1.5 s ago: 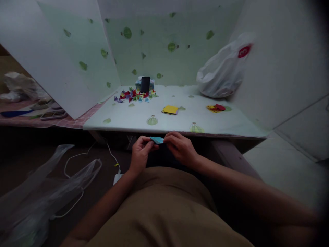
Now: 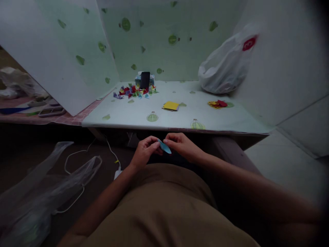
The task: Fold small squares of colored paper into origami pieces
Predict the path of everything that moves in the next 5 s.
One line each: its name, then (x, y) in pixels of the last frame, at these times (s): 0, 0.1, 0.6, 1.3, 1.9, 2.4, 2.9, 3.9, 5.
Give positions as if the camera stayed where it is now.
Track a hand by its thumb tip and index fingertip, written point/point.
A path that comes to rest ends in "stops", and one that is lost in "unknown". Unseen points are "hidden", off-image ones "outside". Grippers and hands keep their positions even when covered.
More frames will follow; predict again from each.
light blue origami paper: (165, 147) (164, 148) (164, 151) (165, 151) (165, 151) (163, 152) (164, 153) (163, 154) (159, 146)
left hand: (161, 143)/(161, 144) (161, 143)/(161, 144) (162, 145)/(163, 147) (163, 146)/(161, 146) (162, 145)/(162, 146) (162, 145)/(161, 147) (162, 146)/(161, 149) (160, 145)/(158, 149) (157, 146)/(152, 142)
right hand: (162, 141)/(167, 147) (162, 142)/(166, 147) (161, 147)/(166, 148) (164, 146)/(164, 147) (163, 146)/(165, 148) (162, 147)/(164, 148) (163, 149)/(165, 150) (161, 147)/(163, 149) (164, 145)/(162, 146)

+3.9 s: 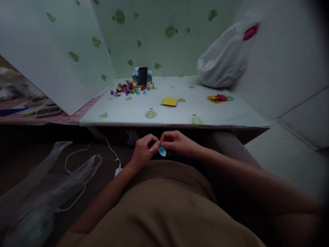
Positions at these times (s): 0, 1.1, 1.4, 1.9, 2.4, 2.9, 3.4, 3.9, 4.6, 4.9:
light blue origami paper: (162, 150) (158, 143) (158, 143) (158, 146) (158, 146) (159, 148) (161, 150) stops
left hand: (159, 141)/(157, 146) (156, 142)/(151, 139) (160, 146)/(156, 141) (158, 144)/(156, 143) (159, 145)/(156, 144) (158, 144)/(157, 144) (159, 145)/(158, 146) stops
right hand: (160, 144)/(162, 146) (163, 142)/(161, 143) (161, 142)/(159, 136) (158, 146)/(158, 144) (158, 147)/(156, 147) (158, 144)/(159, 151) (159, 146)/(162, 154) (160, 146)/(156, 152) (159, 146)/(152, 142) (160, 146)/(153, 140)

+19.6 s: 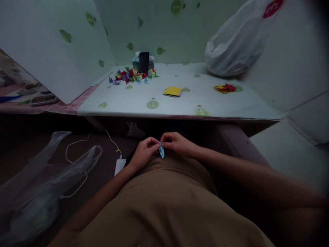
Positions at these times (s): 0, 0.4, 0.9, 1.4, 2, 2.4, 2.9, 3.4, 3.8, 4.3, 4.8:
light blue origami paper: (162, 151) (162, 151) (162, 150) (162, 150) (161, 147) (161, 148) (161, 148) (160, 148) (161, 151) (161, 149) (162, 142)
right hand: (162, 146)/(162, 147) (160, 148)/(161, 146) (163, 148)/(162, 147) (163, 148)/(162, 147) (162, 146)/(162, 145) (159, 144)/(161, 145) (159, 143)/(161, 145) (159, 144)/(160, 146) (159, 142)/(161, 145) (161, 140)/(163, 143) (162, 134)/(165, 138)

